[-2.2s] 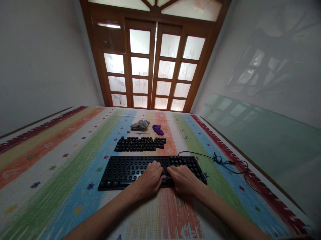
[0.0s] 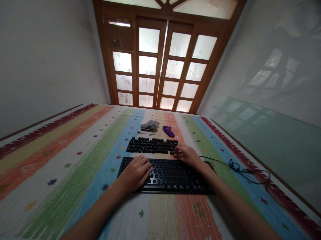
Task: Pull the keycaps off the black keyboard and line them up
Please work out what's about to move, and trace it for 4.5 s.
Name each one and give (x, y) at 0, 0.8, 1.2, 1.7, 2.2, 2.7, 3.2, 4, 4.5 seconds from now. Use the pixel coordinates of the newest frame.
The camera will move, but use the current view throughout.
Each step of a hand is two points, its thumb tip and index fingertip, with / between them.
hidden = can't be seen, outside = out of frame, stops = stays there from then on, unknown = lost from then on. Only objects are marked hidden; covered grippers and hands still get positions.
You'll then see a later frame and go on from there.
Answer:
black keyboard: (166, 176) (165, 176) (165, 176) (166, 176) (168, 177) (169, 176) (168, 175) (170, 184) (169, 186)
wire keycap puller: (178, 151) (177, 152) (176, 151) (177, 152) (171, 176) (194, 159) (198, 158) (200, 163) (184, 168)
left hand: (152, 169)/(151, 172) (151, 168)/(150, 171) (150, 167)/(149, 170) (147, 165)/(146, 167) (139, 159)/(139, 160) (127, 160)/(128, 158) (126, 159)/(128, 158) (124, 167)/(127, 165) (116, 179)/(121, 172)
right hand: (176, 155)/(175, 154) (175, 155)/(173, 154) (174, 154)/(173, 154) (174, 154)/(175, 156) (174, 179)/(169, 181) (193, 162)/(189, 162) (196, 159)/(195, 162) (198, 165)/(199, 168) (185, 170)/(183, 173)

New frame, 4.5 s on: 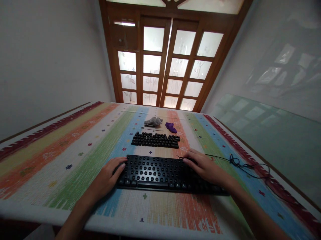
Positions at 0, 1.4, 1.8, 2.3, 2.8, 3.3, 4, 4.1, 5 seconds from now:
black keyboard: (170, 173) (174, 175) (174, 176) (171, 175) (170, 175) (171, 177) (170, 177) (171, 176) (176, 176)
wire keycap puller: (184, 158) (124, 160) (135, 165) (150, 182) (173, 217) (132, 175) (119, 176) (114, 178) (127, 161)
left hand: (123, 165)/(127, 161) (113, 180)/(118, 170) (106, 175)/(119, 172) (106, 176)/(120, 172) (108, 176)/(121, 173) (109, 176)/(122, 175) (111, 176)/(123, 177) (110, 176)/(122, 178) (122, 182)/(124, 177)
right hand: (184, 160)/(183, 163) (120, 164)/(126, 172) (130, 164)/(129, 170) (147, 180)/(145, 181) (178, 213)/(173, 211) (127, 179)/(129, 178) (111, 183)/(117, 184) (107, 184)/(113, 183) (119, 159)/(124, 168)

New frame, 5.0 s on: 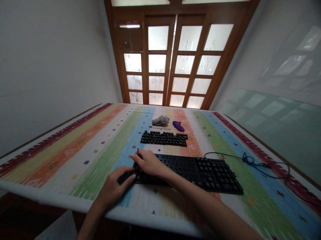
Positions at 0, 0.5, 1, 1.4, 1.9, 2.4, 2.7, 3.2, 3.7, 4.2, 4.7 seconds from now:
black keyboard: (185, 172) (186, 170) (185, 167) stops
wire keycap puller: (137, 157) (149, 148) (155, 143) (157, 140) (154, 139) (166, 135) (167, 134) (162, 136) (156, 142) (148, 155) (148, 157)
black keycap: (137, 173) (144, 162) (148, 150) (147, 145) (138, 139) (143, 144) stops
left hand: (134, 176)/(135, 172) (140, 161)/(139, 158) (149, 151)/(148, 149) (146, 147)/(144, 145) (137, 141)/(137, 141) (143, 145)/(141, 145) stops
right hand: (130, 155)/(135, 163) (144, 149)/(144, 154) (152, 142)/(152, 146) (155, 138)/(154, 142) (157, 135)/(153, 140) (163, 129)/(161, 134) (164, 128)/(161, 133) (159, 132)/(158, 137) (151, 142)/(152, 147) (142, 161)/(148, 164) (141, 162)/(147, 165)

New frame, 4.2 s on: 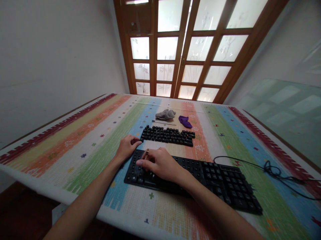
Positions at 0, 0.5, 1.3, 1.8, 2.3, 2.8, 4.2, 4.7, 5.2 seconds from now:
wire keycap puller: (145, 157) (144, 159) (144, 164) (142, 166) (135, 173) (135, 164) (137, 154) (145, 144) (150, 140)
black keycap: (134, 179) (134, 179) (134, 179) (134, 179) hidden hidden (138, 169) (140, 147) (141, 148)
left hand: (140, 142)/(139, 142) (140, 142)/(139, 142) (139, 141)/(138, 142) (141, 143)/(140, 146) (141, 144)/(141, 146) (141, 144)/(141, 146) (141, 145)/(141, 147) (141, 141)/(141, 146) (142, 148)/(142, 142)
right hand: (137, 163)/(144, 167) (136, 164)/(142, 168) (132, 172)/(139, 175) (132, 173)/(139, 176) (123, 185)/(133, 183) (127, 171)/(133, 174) (133, 155)/(136, 163) (142, 143)/(143, 151) (148, 137)/(147, 143)

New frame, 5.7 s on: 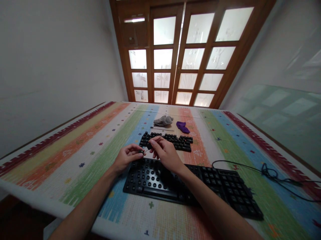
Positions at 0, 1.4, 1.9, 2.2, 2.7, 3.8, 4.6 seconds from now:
left hand: (143, 156)/(140, 151) (142, 155)/(137, 151) (139, 153)/(136, 151) (138, 155)/(137, 152) (140, 156)/(139, 149) (145, 160)/(145, 155) (147, 158)/(146, 156)
right hand: (151, 141)/(150, 146) (148, 145)/(146, 149) (148, 145)/(146, 149) (148, 145)/(146, 149) (147, 148)/(144, 152) (152, 143)/(152, 150) (153, 143)/(153, 151)

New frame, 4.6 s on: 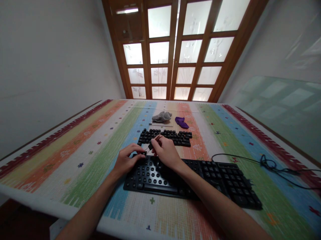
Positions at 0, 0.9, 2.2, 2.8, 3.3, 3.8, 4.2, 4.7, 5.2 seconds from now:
wire keycap puller: (152, 145) (154, 147) (147, 143) (143, 148) (154, 140) stops
black keycap: (144, 154) (149, 159) (137, 147) (138, 147) (138, 148) (135, 149) (136, 149) (136, 150) (141, 149)
left hand: (146, 155)/(145, 153) (146, 159)/(148, 157) (137, 148)/(138, 147) (136, 148)/(139, 147) (139, 149)/(140, 148) (138, 149)/(137, 150) (135, 149)/(136, 149) (136, 150)/(137, 150) (140, 150)/(142, 150)
right hand: (152, 140)/(152, 147) (152, 143)/(151, 145) (147, 143)/(145, 144) (142, 151)/(139, 151) (151, 141)/(149, 142) stops

